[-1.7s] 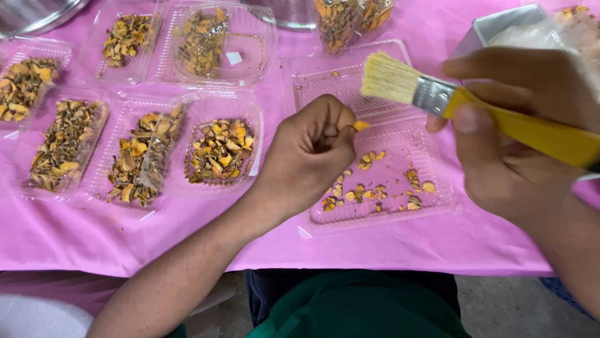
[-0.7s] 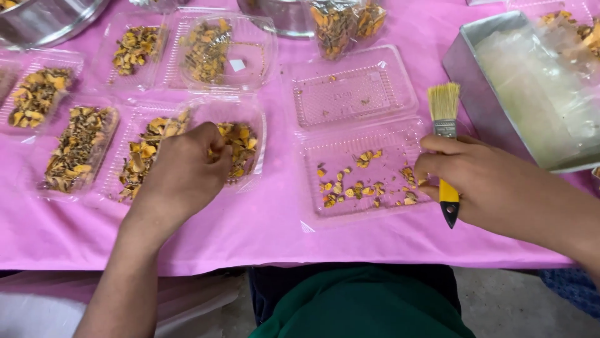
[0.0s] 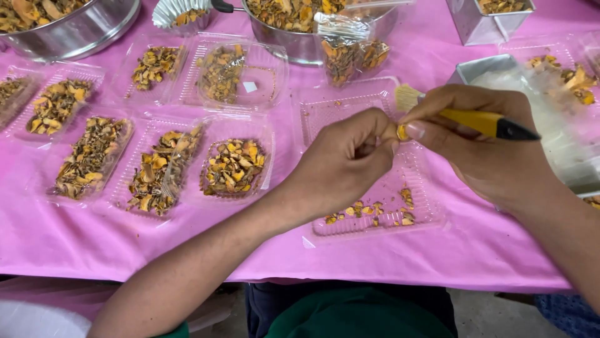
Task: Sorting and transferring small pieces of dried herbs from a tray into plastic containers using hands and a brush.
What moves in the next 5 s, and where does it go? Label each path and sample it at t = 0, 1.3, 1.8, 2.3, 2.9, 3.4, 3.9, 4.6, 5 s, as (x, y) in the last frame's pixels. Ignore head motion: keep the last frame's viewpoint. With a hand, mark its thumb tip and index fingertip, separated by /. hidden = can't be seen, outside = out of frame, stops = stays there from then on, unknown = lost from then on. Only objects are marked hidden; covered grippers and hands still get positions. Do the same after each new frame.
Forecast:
yellow-handled paintbrush: (459, 115) (439, 181) (461, 151) (446, 141) (447, 146) (450, 155) (446, 194) (447, 181) (451, 160)
small dried yellow herb piece: (402, 132) (359, 133) (365, 141) (380, 162) (384, 163) (367, 144) (363, 136) hidden hidden
left hand: (392, 146)/(385, 158) (359, 136)/(345, 145) (356, 146)/(348, 151) (373, 161)/(368, 169) (378, 168)/(371, 179) (358, 158)/(349, 162) (358, 143)/(347, 157) (216, 168)/(213, 170) (368, 223)/(402, 227)
right hand: (409, 129)/(405, 121) (437, 172)/(414, 158) (438, 148)/(424, 139) (388, 164)/(392, 159) (390, 164)/(393, 157) (440, 152)/(421, 127) (454, 197)/(402, 199) (431, 177)/(402, 164) (436, 145)/(411, 147)

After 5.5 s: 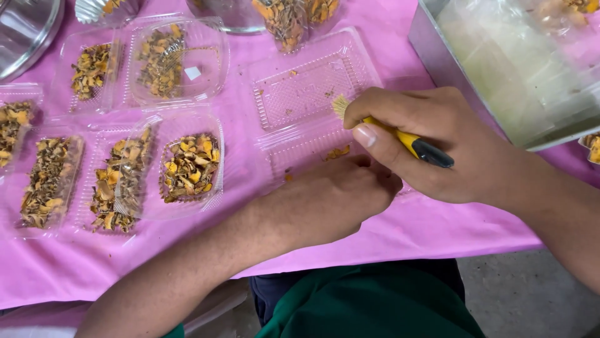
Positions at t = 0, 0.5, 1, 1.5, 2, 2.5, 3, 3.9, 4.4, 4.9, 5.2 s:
yellow-handled paintbrush: (390, 131) (392, 95) (360, 117) (365, 137) (354, 151) (356, 124) (362, 128) (389, 110) (401, 143) (408, 147) (407, 157)
small dried yellow herb piece: hidden hidden (326, 134) (329, 150) (326, 154) (327, 144) (331, 150) (314, 141) (296, 125) (291, 115) (290, 117)
left hand: (344, 194)/(381, 197) (347, 138)/(351, 146) (324, 136)/(329, 152) (327, 159)/(316, 178) (324, 158)/(337, 170) (325, 150)/(308, 172) (327, 156)/(326, 171) (313, 148)/(292, 168) (292, 131)/(275, 148) (287, 125)/(279, 142) (289, 124)/(279, 144)
right hand: (363, 128)/(356, 137) (365, 107)/(354, 112) (329, 140)/(331, 137) (345, 151)/(343, 145) (344, 160)/(336, 156) (332, 142)/(331, 142) (335, 148)/(343, 155) (368, 112)/(358, 107) (403, 138)/(379, 122) (396, 135)/(380, 135) (392, 145)/(374, 139)

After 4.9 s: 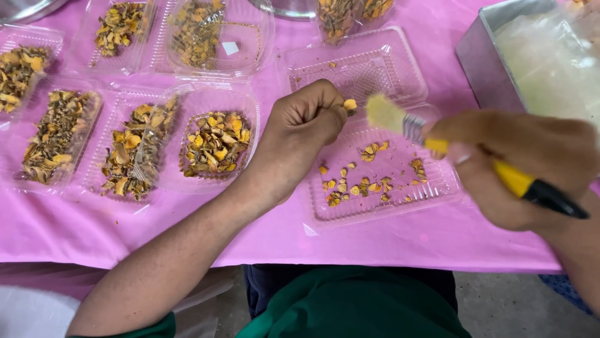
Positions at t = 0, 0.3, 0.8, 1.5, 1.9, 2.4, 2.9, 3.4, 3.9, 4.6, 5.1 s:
yellow-handled paintbrush: (469, 156) (465, 165) (466, 100) (413, 125) (429, 123) (423, 137) (471, 174) (449, 172) (455, 153) (406, 144) (382, 156)
small dried yellow herb piece: (350, 105) (350, 107) (355, 109) (379, 149) (387, 142) (383, 148) (354, 117) (347, 114) hidden hidden hidden
left hand: (341, 115)/(334, 131) (345, 113)/(333, 132) (348, 116)/(340, 131) (369, 149)/(373, 153) (380, 151)/(372, 160) (371, 166)/(363, 171) (350, 128)/(335, 141) (341, 122)/(332, 133) (199, 134)/(198, 142) (325, 172)/(316, 191) (344, 188)/(337, 200)
right hand: (457, 141)/(439, 139) (451, 151)/(430, 143) (452, 110)/(428, 110) (397, 143)/(388, 141) (393, 141)/(393, 142) (390, 151)/(388, 152) (451, 160)/(432, 142) (442, 159)/(428, 142) (434, 141)/(422, 129) (406, 178)/(368, 167) (365, 199)/(347, 187)

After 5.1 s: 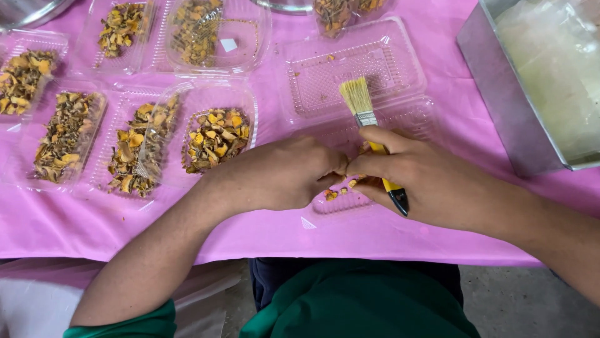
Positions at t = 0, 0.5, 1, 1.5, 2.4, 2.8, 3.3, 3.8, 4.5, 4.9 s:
yellow-handled paintbrush: (377, 147) (391, 133) (402, 132) (395, 137) (405, 128) (411, 127) (415, 131) (412, 129) (462, 119) (440, 152)
small dried yellow herb piece: hidden hidden hidden hidden (365, 145) (368, 145) (366, 141) (364, 143) (345, 127) (338, 121)
left hand: (339, 180)/(333, 192) (351, 185)/(334, 190) (327, 172)/(333, 184) (310, 171)/(339, 171) (361, 137)/(354, 153) (365, 151)/(360, 164) (364, 144)/(363, 157) (365, 150)/(357, 164) (342, 138)/(327, 145) (337, 125)/(315, 139)
right hand: (360, 190)/(343, 179) (370, 163)/(362, 164) (375, 150)/(369, 150) (372, 156)/(368, 158) (372, 154)/(369, 143) (378, 153)/(375, 143) (373, 156)/(373, 143) (374, 152)/(373, 141) (446, 114)/(420, 104) (449, 161)/(430, 121)

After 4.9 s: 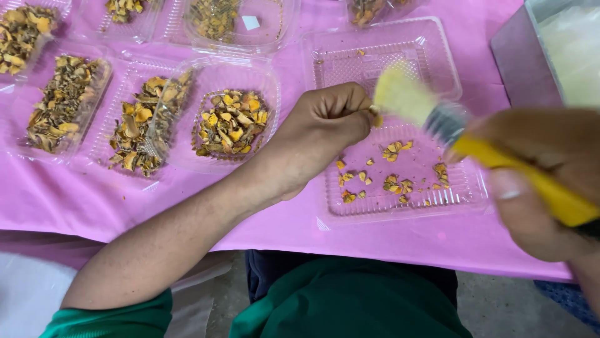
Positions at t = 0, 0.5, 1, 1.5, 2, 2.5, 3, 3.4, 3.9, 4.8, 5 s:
yellow-handled paintbrush: (487, 158) (488, 159) (444, 127) (433, 139) (460, 129) (455, 134) (451, 145) (450, 142) (486, 173) (485, 157) (510, 156)
small dried yellow herb piece: (375, 115) (370, 112) (399, 132) (400, 156) (419, 137) (413, 144) (415, 153) (409, 150) (368, 91) (244, 23) (212, 89)
left hand: (372, 119)/(349, 131) (364, 121)/(346, 131) (395, 144)/(388, 150) (389, 159)/(394, 157) (402, 143)/(398, 157) (401, 154)/(392, 165) (407, 156)/(397, 169) (395, 159)/(385, 164) (363, 108)/(355, 118) (239, 60)/(241, 63) (202, 97)/(196, 122)
right hand: (497, 168)/(480, 123) (489, 176)/(450, 156) (428, 137)/(414, 132) (415, 155)/(428, 151) (423, 147)/(422, 140) (417, 150)/(418, 149) (419, 166)/(410, 160) (422, 159)/(412, 149) (459, 171)/(457, 142) (486, 136)/(476, 134) (476, 136)/(473, 119)

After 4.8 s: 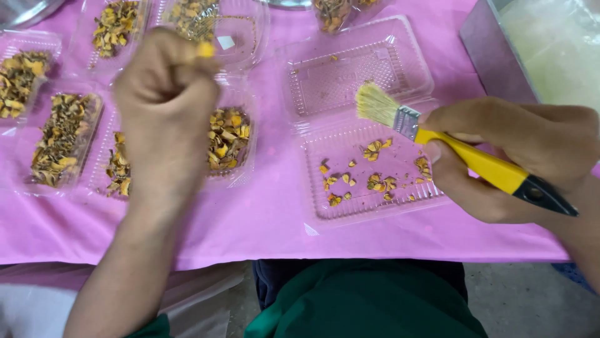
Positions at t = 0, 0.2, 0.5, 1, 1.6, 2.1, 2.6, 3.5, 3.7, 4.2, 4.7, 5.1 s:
yellow-handled paintbrush: (455, 148) (472, 146) (458, 99) (405, 108) (438, 96) (445, 102) (443, 108) (447, 108) (443, 109) (426, 100) (402, 115) (446, 92)
small dried yellow herb piece: (205, 50) (189, 112) hidden hidden hidden hidden hidden hidden hidden hidden hidden hidden
small dried yellow herb piece: hidden hidden hidden hidden hidden hidden hidden hidden hidden (368, 154) (363, 155) (387, 127)
left hand: (208, 84)/(206, 88) (182, 120)/(177, 145) (233, 154)/(245, 133) (376, 134)/(361, 149) (375, 135)/(363, 144) (374, 133)/(367, 141) (365, 151)/(357, 150) (370, 160)/(361, 158) (373, 158)/(362, 157) (350, 141)/(348, 142) (349, 139)/(349, 141) (359, 151)/(357, 152)
right hand: (455, 128)/(443, 127) (440, 129)/(432, 115) (445, 133)/(395, 125) (432, 154)/(371, 154) (386, 133)/(385, 124) (388, 136)/(393, 126) (385, 145)/(389, 131) (393, 135)/(392, 131) (389, 136)/(388, 132) (399, 151)/(379, 143) (373, 162)/(359, 159) (393, 125)/(391, 123)

